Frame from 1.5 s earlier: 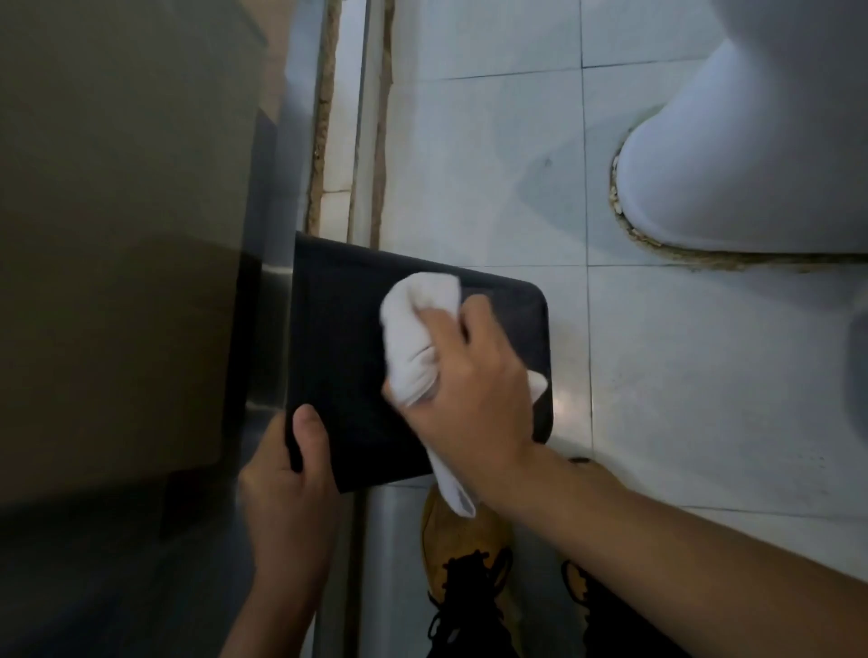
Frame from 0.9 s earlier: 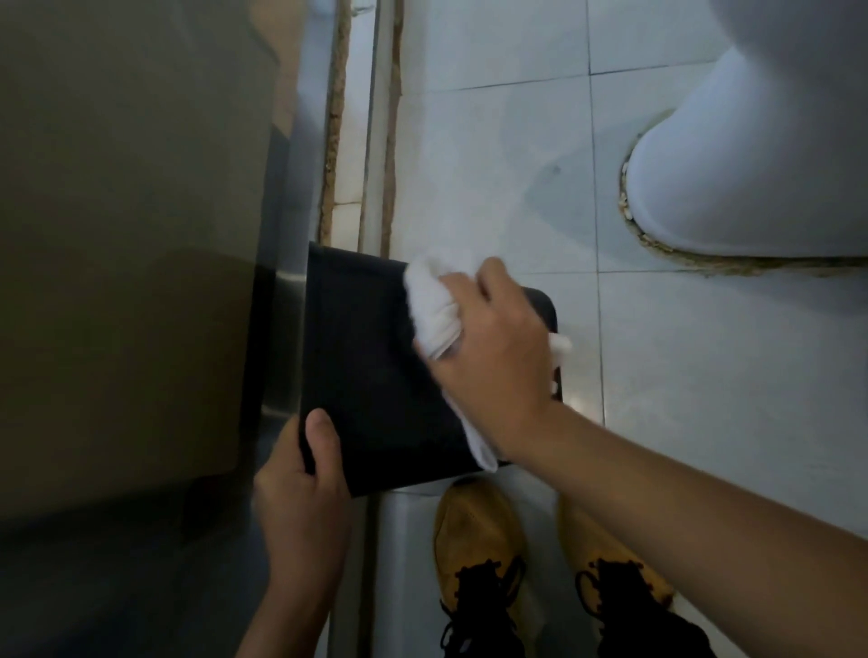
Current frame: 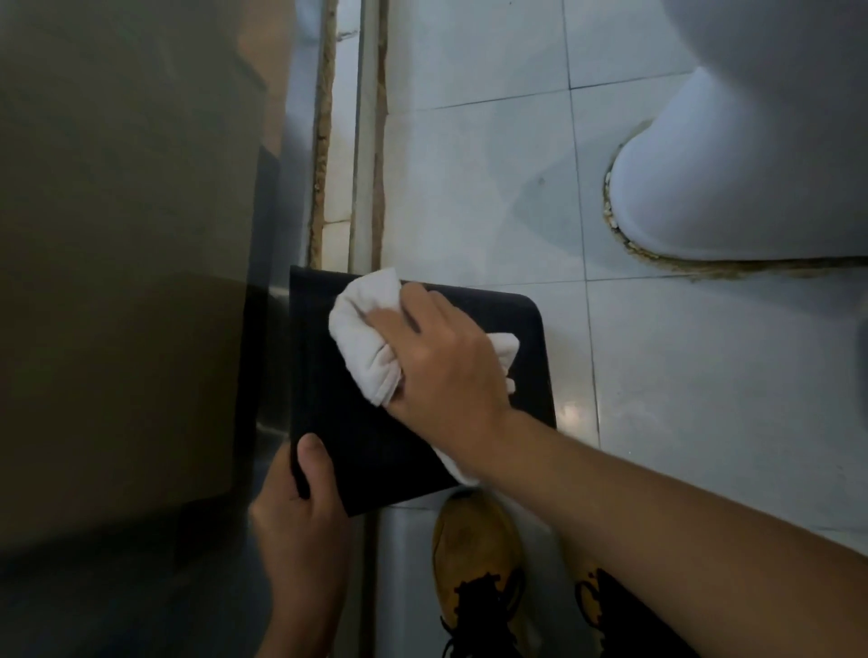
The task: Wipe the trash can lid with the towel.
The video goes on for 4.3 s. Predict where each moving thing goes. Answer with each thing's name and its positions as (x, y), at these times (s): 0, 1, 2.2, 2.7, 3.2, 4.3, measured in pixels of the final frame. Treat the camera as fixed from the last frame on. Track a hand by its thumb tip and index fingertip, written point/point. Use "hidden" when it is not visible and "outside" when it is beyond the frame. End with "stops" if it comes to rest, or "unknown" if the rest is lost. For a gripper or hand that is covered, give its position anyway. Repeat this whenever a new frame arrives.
white wiping towel: (387, 350) (478, 371) (538, 389) (529, 407) (483, 391) (529, 327)
left hand: (307, 433)/(331, 479) (308, 422)/(336, 469) (312, 431)/(340, 468) (310, 425)/(334, 471) (313, 427)/(331, 479) (316, 405)/(340, 442)
right hand: (370, 363)/(380, 313) (465, 372)/(470, 326) (525, 352)/(551, 333) (590, 326)/(526, 316) (471, 334)/(553, 249) (516, 291)/(526, 254)

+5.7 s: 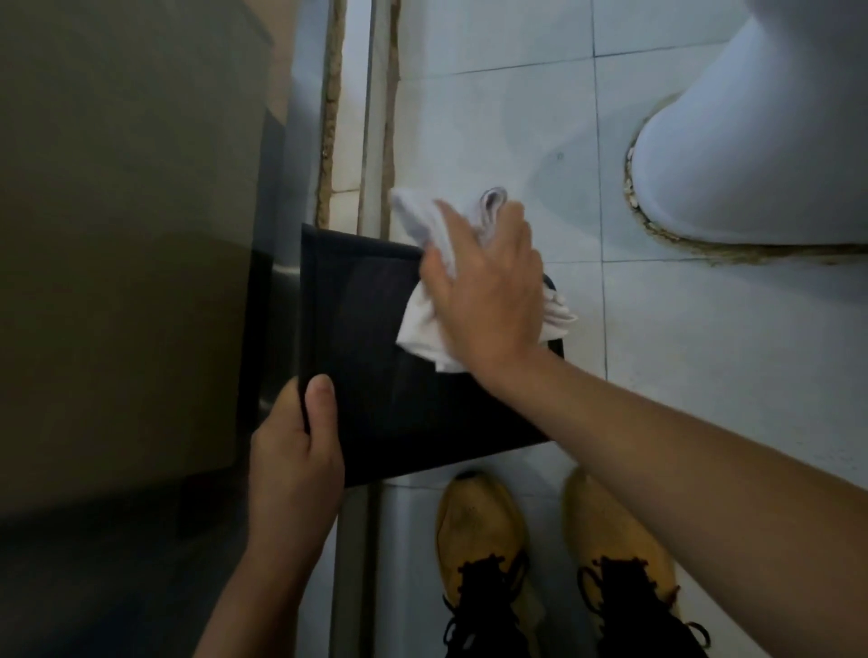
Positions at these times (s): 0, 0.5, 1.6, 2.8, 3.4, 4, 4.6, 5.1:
white wiping towel: (454, 282) (458, 345) (369, 366) (372, 377) (381, 299) (454, 315) (439, 336) (382, 400)
left hand: (320, 378)/(338, 425) (321, 378)/(344, 419) (285, 377)/(353, 402) (309, 383)/(352, 416) (304, 379)/(360, 396) (310, 374)/(325, 446) (312, 387)/(320, 450) (314, 387)/(356, 414)
right hand: (436, 242)/(450, 202) (439, 342)/(450, 279) (340, 367)/(359, 296) (374, 464)/(357, 302) (326, 283)/(396, 217) (414, 323)/(460, 242) (449, 391)/(405, 246) (349, 406)/(396, 334)

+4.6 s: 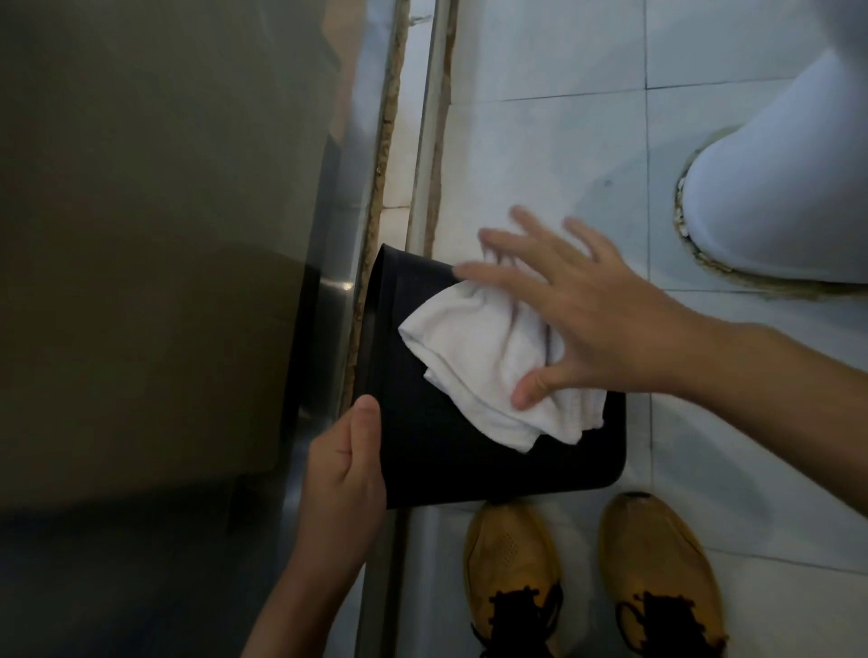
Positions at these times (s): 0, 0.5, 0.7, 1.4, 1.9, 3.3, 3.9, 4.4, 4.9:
black plastic trash can: (486, 387) (486, 383) (487, 380) (491, 383) (496, 379) (496, 380) (504, 391) (542, 409) (547, 384)
white wiping towel: (495, 355) (439, 416) (439, 405) (437, 297) (454, 379) (619, 345) (634, 396) (706, 391) (471, 404)
left hand: (373, 398)/(371, 462) (372, 398)/(408, 428) (370, 392)/(406, 434) (365, 385)/(400, 450) (369, 395)/(398, 442) (375, 395)/(413, 403) (438, 260)/(462, 300) (447, 373)/(487, 395) (437, 398)/(453, 407)
right hand: (503, 411)/(465, 264) (407, 419)/(453, 350) (401, 458)/(413, 355) (405, 257)/(435, 208) (426, 381)/(453, 297) (603, 298)/(625, 258) (639, 363)/(654, 294) (735, 338)/(736, 265) (452, 448)/(455, 346)

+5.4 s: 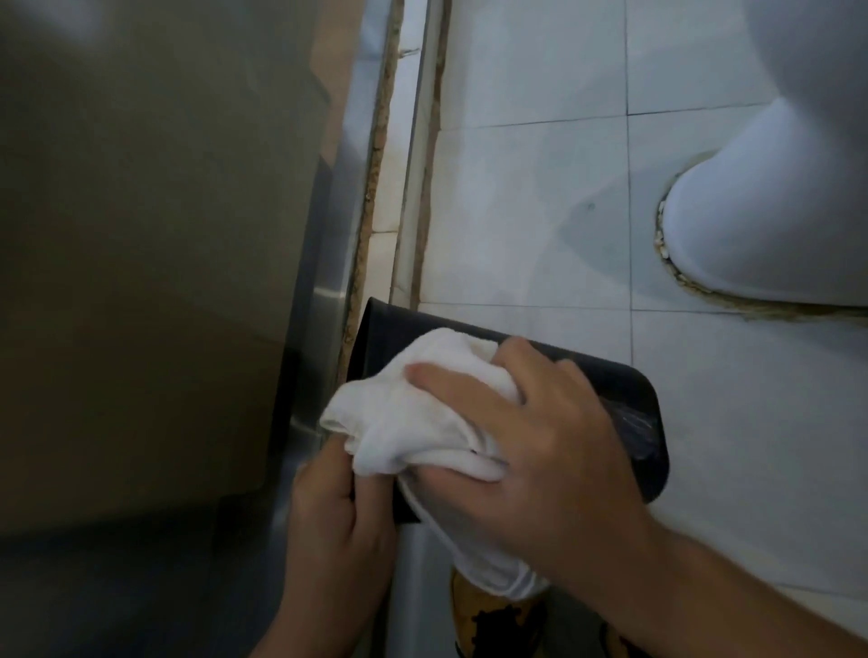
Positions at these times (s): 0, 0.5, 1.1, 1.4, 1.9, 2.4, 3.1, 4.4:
black plastic trash can: (502, 415) (496, 409) (502, 403) (499, 399) (483, 414) (494, 421) (483, 429) (483, 411)
white wiping towel: (427, 427) (498, 383) (443, 417) (607, 385) (504, 394) (406, 395) (388, 406) (481, 318)
left hand: (372, 438)/(403, 444) (383, 405)/(406, 445) (378, 410)/(401, 444) (385, 394)/(414, 428) (378, 426)/(407, 459) (378, 433)/(421, 417) (363, 457)/(394, 461) (370, 434)/(388, 476)
right hand: (407, 436)/(419, 360) (464, 326)/(477, 298) (424, 385)/(433, 332) (585, 337)/(587, 317) (495, 367)/(505, 309) (376, 394)/(408, 322) (367, 395)/(406, 337) (459, 265)/(491, 234)

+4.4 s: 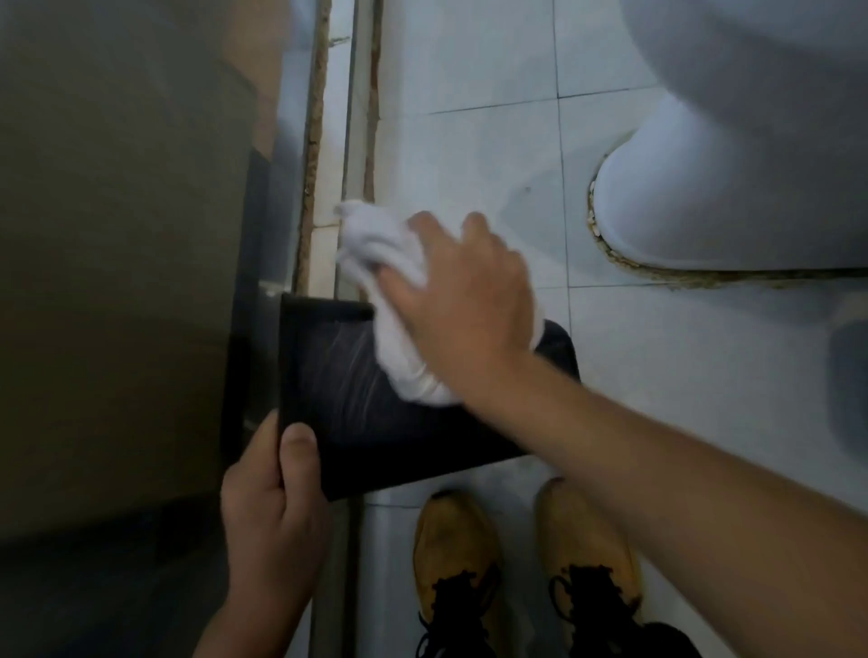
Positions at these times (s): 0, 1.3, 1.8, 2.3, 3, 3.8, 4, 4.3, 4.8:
black plastic trash can: (420, 393) (429, 411) (422, 412) outside stops
white wiping towel: (407, 305) (324, 399) (429, 266) hidden hidden hidden hidden hidden hidden
left hand: (294, 423)/(317, 461) (292, 449)/(331, 451) (308, 451)/(339, 455) unknown
right hand: (377, 256)/(411, 224) (285, 390)/(326, 321) (398, 190)/(428, 184) unknown

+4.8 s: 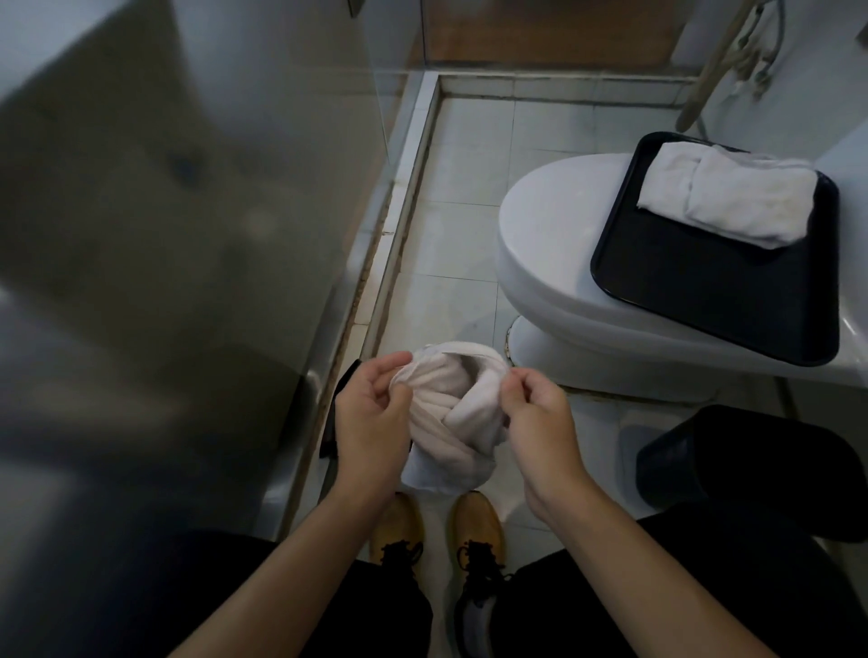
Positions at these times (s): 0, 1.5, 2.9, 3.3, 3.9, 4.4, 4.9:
black plastic trash can: (380, 421) (380, 421) (380, 421) (410, 433) (405, 415) (406, 407) (403, 406)
white wiping towel: (450, 411) (472, 378) (474, 383) (370, 403) (392, 379) (373, 364) (457, 386)
left hand: (400, 384)/(409, 357) (327, 356)/(332, 368) (324, 308)/(343, 322) (299, 456)/(331, 454) (357, 401)/(362, 420) (356, 397)/(358, 421) (361, 393)/(362, 420)
right hand: (508, 372)/(487, 379) (597, 332)/(609, 355) (468, 357)/(472, 355) (361, 418)/(366, 383) (398, 375)/(400, 356) (372, 370)/(380, 345) (456, 387)/(460, 368)

